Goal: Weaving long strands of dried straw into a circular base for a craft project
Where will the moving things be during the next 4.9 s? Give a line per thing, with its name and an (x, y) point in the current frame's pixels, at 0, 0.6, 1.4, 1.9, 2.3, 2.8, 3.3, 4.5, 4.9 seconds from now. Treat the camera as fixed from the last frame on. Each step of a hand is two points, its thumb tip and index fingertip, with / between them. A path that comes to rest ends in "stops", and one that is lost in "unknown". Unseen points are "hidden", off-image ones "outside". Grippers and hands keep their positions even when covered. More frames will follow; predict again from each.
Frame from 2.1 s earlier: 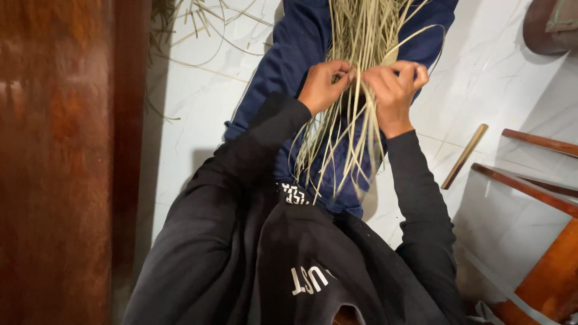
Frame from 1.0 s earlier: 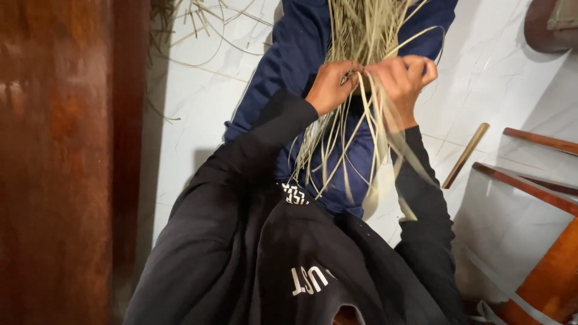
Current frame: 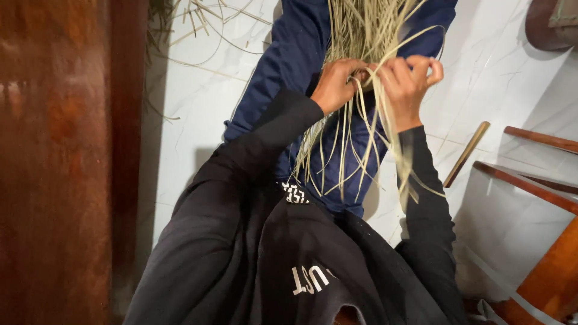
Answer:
left hand: (358, 75)/(365, 68) (366, 77)/(369, 70) (362, 79)/(365, 71) (371, 55)/(350, 55) (355, 13)/(337, 27) (365, 73)/(358, 63) (371, 59)/(352, 66) (337, 73)/(336, 75) (337, 75)/(336, 77)
right hand: (369, 63)/(368, 62) (369, 62)/(373, 62) (366, 65)/(374, 63) (321, 122)/(330, 99) (391, 157)/(371, 163) (372, 72)/(370, 68) (290, 126)/(279, 112) (376, 80)/(372, 83) (370, 84)/(368, 86)

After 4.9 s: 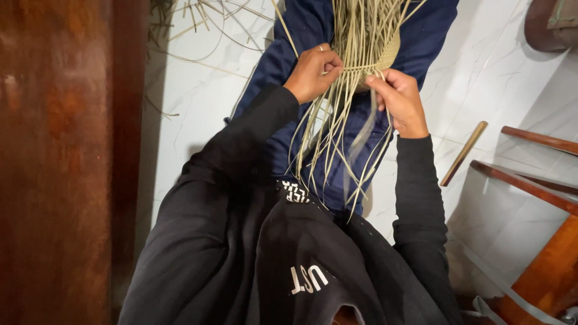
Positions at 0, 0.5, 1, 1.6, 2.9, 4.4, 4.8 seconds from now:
left hand: (337, 71)/(336, 72) (337, 70)/(337, 71) (336, 70)/(336, 72) (338, 72)/(341, 71) (345, 72)/(349, 66) (354, 69)/(354, 67) (356, 67)/(355, 65)
right hand: (370, 80)/(368, 82) (362, 78)/(363, 86) (390, 74)/(388, 60) (345, 72)/(349, 71) (352, 65)/(352, 67) (359, 68)/(364, 78) (364, 68)/(365, 68)

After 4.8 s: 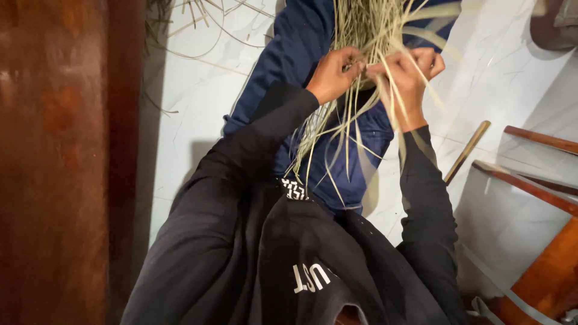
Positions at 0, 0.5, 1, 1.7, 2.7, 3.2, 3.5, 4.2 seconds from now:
left hand: (362, 65)/(360, 64) (363, 68)/(364, 67) (364, 68)/(361, 68) (365, 70)/(367, 73) (361, 75)/(370, 65) (371, 63)/(368, 58) (378, 37)/(367, 37) (375, 67)/(372, 58)
right hand: (370, 67)/(371, 67) (368, 64)/(375, 68) (370, 66)/(374, 70) (374, 71)/(381, 75) (366, 65)/(377, 57) (360, 89)/(371, 66) (336, 176)/(328, 167) (365, 28)/(371, 21)

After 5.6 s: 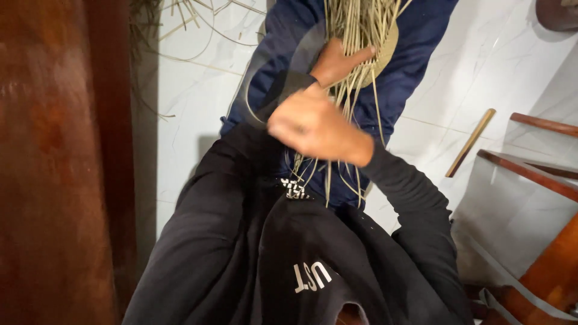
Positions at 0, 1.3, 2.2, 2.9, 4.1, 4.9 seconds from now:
woven straw base with long loose strands: (363, 54) (362, 58) (362, 55) (362, 57) (361, 55) (362, 42)
left hand: (369, 52)/(355, 61) (332, 69)/(332, 68) (336, 69)/(336, 68) (346, 69)/(346, 66) (345, 63)/(348, 53) (349, 58)/(357, 49)
right hand: (279, 122)/(279, 120) (375, 69)/(370, 79) (340, 69)/(348, 67) (348, 64)/(355, 59) (354, 61)/(358, 63) (362, 51)/(367, 51)

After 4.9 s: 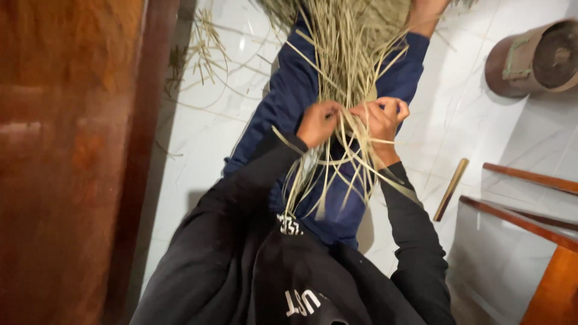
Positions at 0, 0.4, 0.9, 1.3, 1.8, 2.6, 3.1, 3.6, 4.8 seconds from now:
left hand: (337, 116)/(344, 110) (337, 116)/(342, 114) (339, 115)/(344, 113) (341, 121)/(346, 115) (342, 123)/(347, 116) (346, 119)/(348, 116) (346, 124)/(348, 122) (349, 127)/(347, 124) (347, 71)/(327, 84)
right hand: (347, 111)/(351, 111) (349, 115)/(350, 116) (350, 118)/(354, 120) (351, 112)/(352, 111) (348, 115)/(354, 118) (355, 115)/(356, 118) (350, 119)/(355, 121) (349, 113)/(354, 113) (363, 251)/(333, 232)

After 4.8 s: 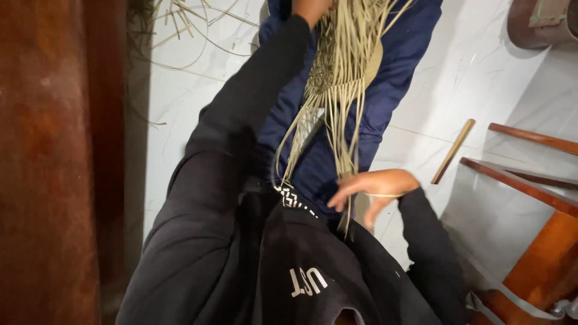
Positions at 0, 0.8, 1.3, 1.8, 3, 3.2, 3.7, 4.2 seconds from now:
left hand: (356, 9)/(330, 28) (358, 75)/(351, 62) (352, 65)/(343, 58) (343, 63)/(330, 59) (332, 79)/(330, 80) (331, 79)/(329, 81) (335, 83)/(336, 78) (337, 81)/(338, 77)
right hand: (365, 223)/(333, 202) (367, 75)/(365, 68) (289, 127)/(282, 106) (365, 74)/(358, 82) (341, 79)/(341, 76) (343, 86)/(341, 85) (342, 74)/(344, 78) (341, 75)/(355, 76)

